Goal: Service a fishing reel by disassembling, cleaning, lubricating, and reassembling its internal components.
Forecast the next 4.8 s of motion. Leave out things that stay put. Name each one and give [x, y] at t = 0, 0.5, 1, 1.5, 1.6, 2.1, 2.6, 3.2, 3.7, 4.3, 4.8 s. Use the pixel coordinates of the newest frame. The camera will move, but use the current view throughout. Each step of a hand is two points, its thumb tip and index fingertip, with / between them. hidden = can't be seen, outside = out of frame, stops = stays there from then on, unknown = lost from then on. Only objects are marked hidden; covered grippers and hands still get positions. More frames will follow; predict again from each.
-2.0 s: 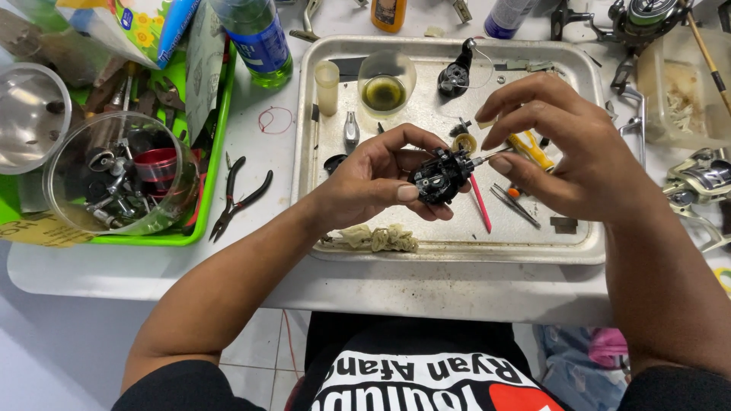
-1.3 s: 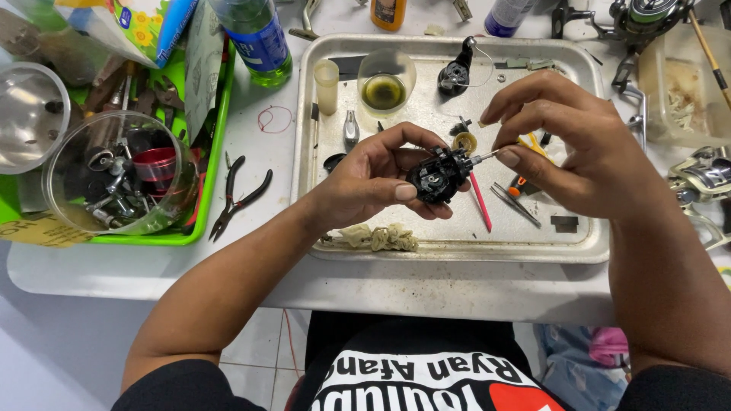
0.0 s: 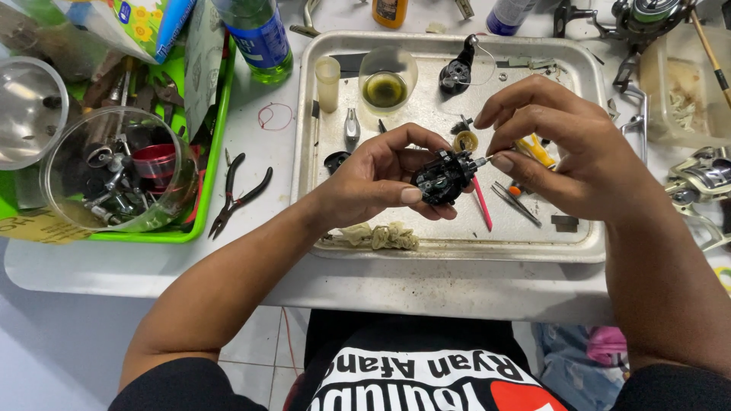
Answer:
black fishing reel body with shaft: [444, 179] [450, 181] [441, 150] [432, 139] [431, 138] [433, 139] [428, 128] [424, 126] [406, 131] [410, 135] [433, 143]
pink-handled small brush: [481, 200] [481, 200] [481, 200] [479, 197] [479, 197] [489, 160] [520, 113] [532, 103] [502, 122] [509, 117] [547, 134]
left hand: [419, 196]/[448, 154] [425, 207]/[449, 158] [424, 184]/[429, 135] [423, 177]/[418, 121] [423, 178]/[418, 121] [424, 180]/[437, 107] [423, 163]/[431, 99] [412, 145]/[422, 99] [395, 148]/[405, 107] [404, 161]/[410, 111] [433, 180]/[431, 112]
right hand: [495, 157]/[496, 156] [501, 154]/[497, 153] [495, 149]/[503, 145] [468, 195]/[507, 211] [468, 194]/[507, 211] [488, 173]/[502, 184] [526, 138]/[508, 123] [521, 130]/[508, 128] [488, 144]/[484, 144] [512, 130]/[507, 130] [568, 157]/[560, 152]

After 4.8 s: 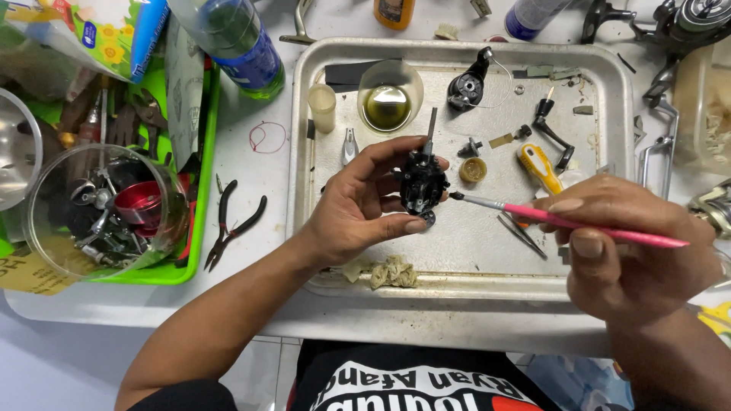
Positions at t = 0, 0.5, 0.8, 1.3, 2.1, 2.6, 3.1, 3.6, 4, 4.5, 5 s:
black fishing reel body with shaft: [423, 183] [428, 185] [427, 186] [433, 184] [438, 186] [441, 184] [438, 177] [440, 181] [413, 140] [402, 129] [415, 157]
pink-handled small brush: [565, 220] [540, 251] [522, 263] [525, 284] [545, 283] [565, 275] [548, 261] [549, 266] [610, 155] [509, 209] [492, 218]
left hand: [421, 230]/[421, 142] [426, 232]/[427, 143] [429, 236]/[429, 148] [434, 233]/[434, 145] [438, 235]/[443, 147] [437, 231]/[446, 145] [434, 223]/[444, 134] [433, 227]/[448, 142] [401, 176]/[419, 103] [386, 163]/[409, 92] [383, 165]/[409, 133]
right hand: [589, 224]/[580, 210] [554, 246]/[545, 224] [525, 255]/[517, 233] [522, 267]/[515, 240] [542, 252]/[528, 235] [560, 242]/[553, 226] [549, 214]/[538, 194] [545, 220]/[523, 208] [641, 133]/[598, 122] [515, 209]/[509, 198] [491, 223]/[508, 190]

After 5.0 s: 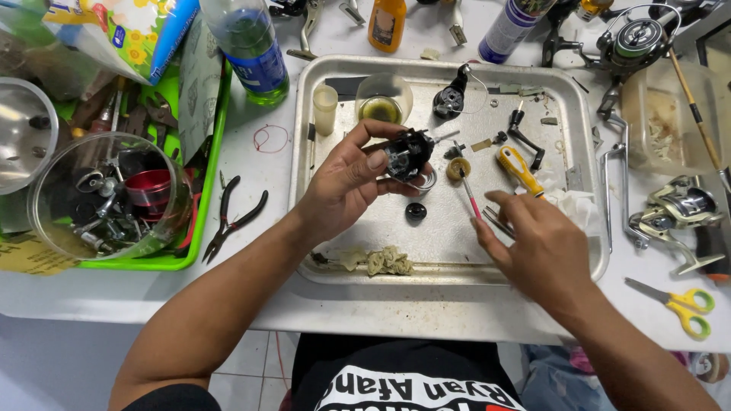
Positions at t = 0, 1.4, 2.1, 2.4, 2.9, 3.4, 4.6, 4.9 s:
black fishing reel body with shaft: [409, 155] [423, 195] [440, 198] [440, 199] [441, 199] [427, 185] [426, 198] [422, 199]
left hand: [383, 160]/[403, 138] [394, 194]/[429, 173] [422, 223]/[435, 179] [425, 231]/[432, 181] [426, 229]/[435, 181] [409, 217]/[417, 167] [402, 207]/[429, 176] [396, 205]/[427, 175]
right hand: [475, 227]/[487, 197] [477, 186]/[471, 190] [431, 222]/[447, 170] [431, 219]/[448, 173] [429, 220]/[446, 172] [419, 217]/[443, 184] [466, 196]/[458, 179] [470, 189]/[466, 190]

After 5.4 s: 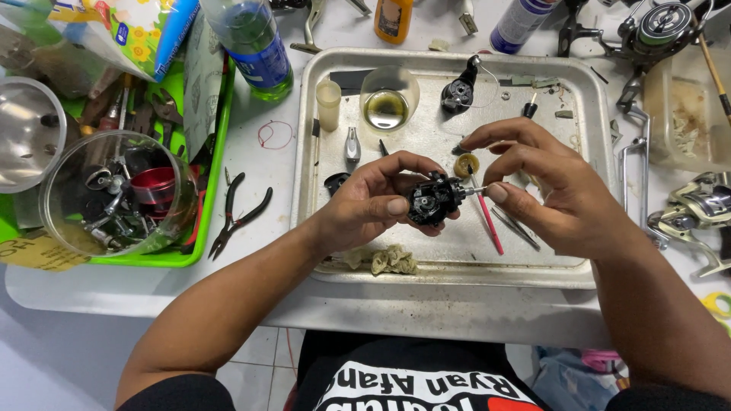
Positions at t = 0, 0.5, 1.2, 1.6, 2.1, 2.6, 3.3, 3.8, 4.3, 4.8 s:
black fishing reel body with shaft: [435, 200] [438, 205] [440, 212] [442, 213] [440, 207] [437, 208] [439, 206] [448, 203] [448, 204] [441, 184]
left hand: [404, 207]/[440, 173] [408, 214]/[442, 177] [411, 221]/[446, 185] [413, 224]/[446, 185] [409, 217]/[446, 180] [401, 218]/[444, 179] [407, 218]/[445, 180] [425, 232]/[440, 181] [427, 232]/[443, 183] [422, 213]/[435, 164]
right hand: [491, 189]/[487, 192] [487, 195]/[484, 197] [490, 200]/[485, 206] [497, 197]/[493, 204] [493, 199]/[484, 201] [497, 194]/[487, 199] [477, 202]/[476, 180] [446, 220]/[477, 160] [459, 208]/[472, 164] [474, 197]/[500, 138]

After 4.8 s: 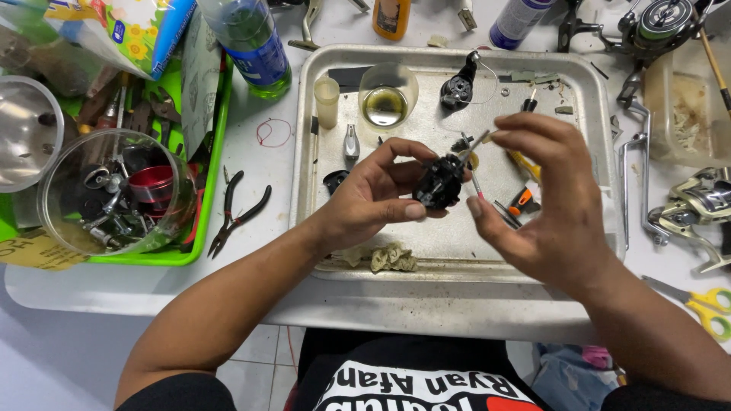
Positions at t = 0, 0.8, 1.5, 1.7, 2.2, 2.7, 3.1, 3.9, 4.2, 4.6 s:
black fishing reel body with shaft: [441, 183] [406, 124] [418, 158] [418, 167] [414, 181] [421, 184] [429, 193] [432, 196] [432, 202] [433, 205]
left hand: [422, 212]/[434, 162] [397, 158]/[403, 96] [394, 159]/[418, 131] [393, 165]/[411, 142] [391, 184]/[424, 141] [401, 190]/[423, 157] [410, 197]/[433, 163] [412, 199]/[438, 167] [411, 201]/[445, 173] [412, 207]/[440, 176]
right hand: [474, 195]/[500, 136] [389, 260]/[405, 257] [441, 216]/[455, 211] [445, 212]/[461, 211] [449, 210]/[463, 208] [462, 199]/[468, 191] [434, 228]/[449, 200] [437, 224]/[450, 198] [433, 230]/[456, 197] [430, 231]/[452, 204]

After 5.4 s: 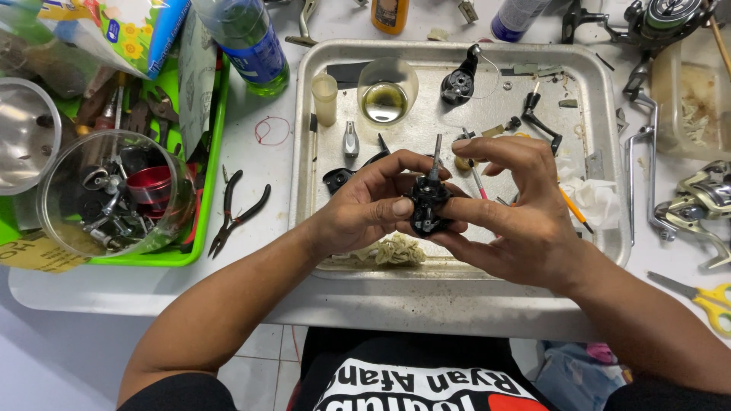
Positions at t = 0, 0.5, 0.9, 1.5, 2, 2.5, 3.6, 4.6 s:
black fishing reel body with shaft: [429, 204] [429, 204] [429, 202] [399, 160] [379, 139] [394, 139] [404, 146] [410, 163]
round metal drive gear: [464, 136] [464, 136] [464, 136] [464, 136] [464, 136] [464, 136] [464, 131] [447, 170]
left hand: [409, 207]/[438, 174] [408, 205]/[439, 175] [407, 203]/[439, 171] [374, 164]/[403, 126] [354, 144]/[374, 101] [371, 143]/[396, 104] [384, 151]/[405, 113] [389, 175]/[407, 135]
right hand: [425, 230]/[439, 204] [428, 229]/[441, 204] [427, 230]/[442, 203] [407, 263]/[402, 238] [403, 258]/[413, 256] [492, 133]/[490, 121] [484, 131]/[487, 129] [513, 162]/[507, 145]

